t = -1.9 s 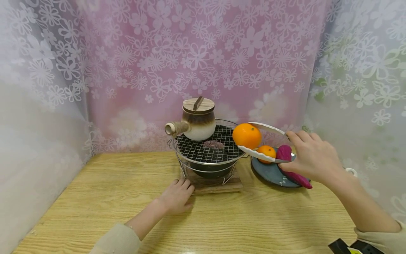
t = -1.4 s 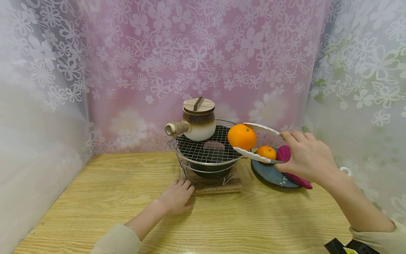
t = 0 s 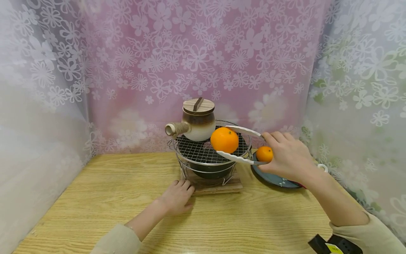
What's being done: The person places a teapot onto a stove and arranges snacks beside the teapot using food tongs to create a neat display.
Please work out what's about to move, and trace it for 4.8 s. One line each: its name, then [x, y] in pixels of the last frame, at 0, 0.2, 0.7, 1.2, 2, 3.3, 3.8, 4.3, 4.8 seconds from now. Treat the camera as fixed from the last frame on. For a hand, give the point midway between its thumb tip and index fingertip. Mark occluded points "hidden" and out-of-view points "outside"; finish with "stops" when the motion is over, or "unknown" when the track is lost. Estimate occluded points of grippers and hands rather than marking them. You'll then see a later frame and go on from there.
white-tipped metal food tongs: [256, 163] [254, 163] [250, 163] [246, 163] [239, 163] [227, 162] [225, 161] stops
orange tangerine: [225, 140] [222, 141] [219, 142] [214, 142] [207, 143] [196, 144] stops
right hand: [264, 149] [263, 149] [259, 149] [254, 149] [247, 149] [235, 148] [233, 148] [231, 148] [230, 149]

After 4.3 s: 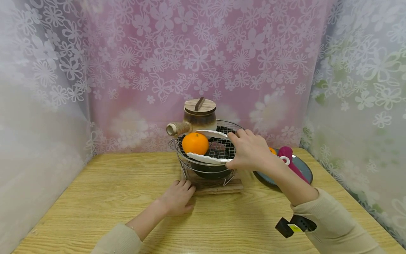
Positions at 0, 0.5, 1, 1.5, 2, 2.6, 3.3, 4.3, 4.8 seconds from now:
white-tipped metal food tongs: [224, 162] [224, 161] [224, 162] [226, 163] [233, 159] [245, 157] [255, 156] [275, 154] [279, 158]
right hand: [232, 149] [231, 149] [232, 151] [236, 151] [242, 149] [252, 147] [265, 148] [281, 151] [287, 153]

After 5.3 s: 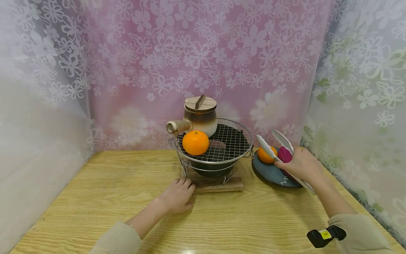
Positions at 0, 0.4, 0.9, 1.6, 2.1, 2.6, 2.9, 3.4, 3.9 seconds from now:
white-tipped metal food tongs: [277, 159] [275, 163] [275, 167] [275, 171] [275, 171] [275, 172] [275, 172] [276, 172] [279, 172]
right hand: [287, 161] [286, 164] [288, 166] [287, 169] [287, 168] [287, 169] [287, 169] [288, 169] [290, 166]

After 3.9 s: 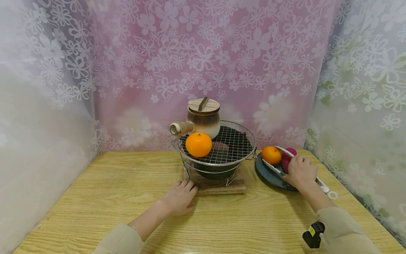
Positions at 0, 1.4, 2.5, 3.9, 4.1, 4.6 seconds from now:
white-tipped metal food tongs: [282, 174] [296, 173] [299, 173] [301, 166] [301, 165] [298, 164]
orange tangerine: [271, 155] [277, 152] [276, 150] [273, 140] [271, 139] [266, 137]
right hand: [293, 169] [304, 168] [307, 166] [309, 157] [309, 156] [305, 154]

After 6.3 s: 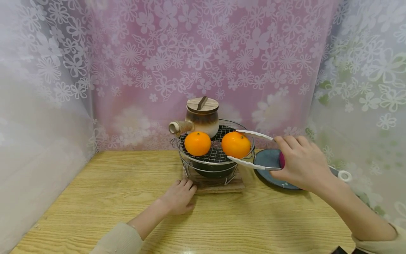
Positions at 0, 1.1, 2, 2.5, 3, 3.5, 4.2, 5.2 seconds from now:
white-tipped metal food tongs: [271, 169] [267, 166] [265, 163] [263, 162] [262, 162] [263, 163] [273, 165] [296, 160]
orange tangerine: [236, 145] [230, 146] [227, 147] stops
right hand: [277, 155] [271, 151] [267, 149] [265, 149] [265, 148] [266, 149] [276, 153] [302, 155]

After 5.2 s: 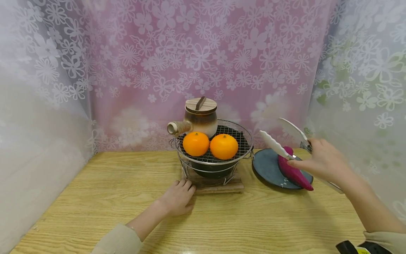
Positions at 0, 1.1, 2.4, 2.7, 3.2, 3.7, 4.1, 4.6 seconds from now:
white-tipped metal food tongs: [294, 159] [297, 175] [296, 186] [296, 186] [297, 185] [298, 182] [295, 179] [293, 175]
purple sweet potato: [292, 170] [292, 170] [293, 169] [293, 168] [293, 166] [293, 161] [288, 155] [283, 151]
right hand: [300, 154] [309, 177] [307, 189] [307, 189] [308, 189] [309, 187] [305, 185] [302, 180]

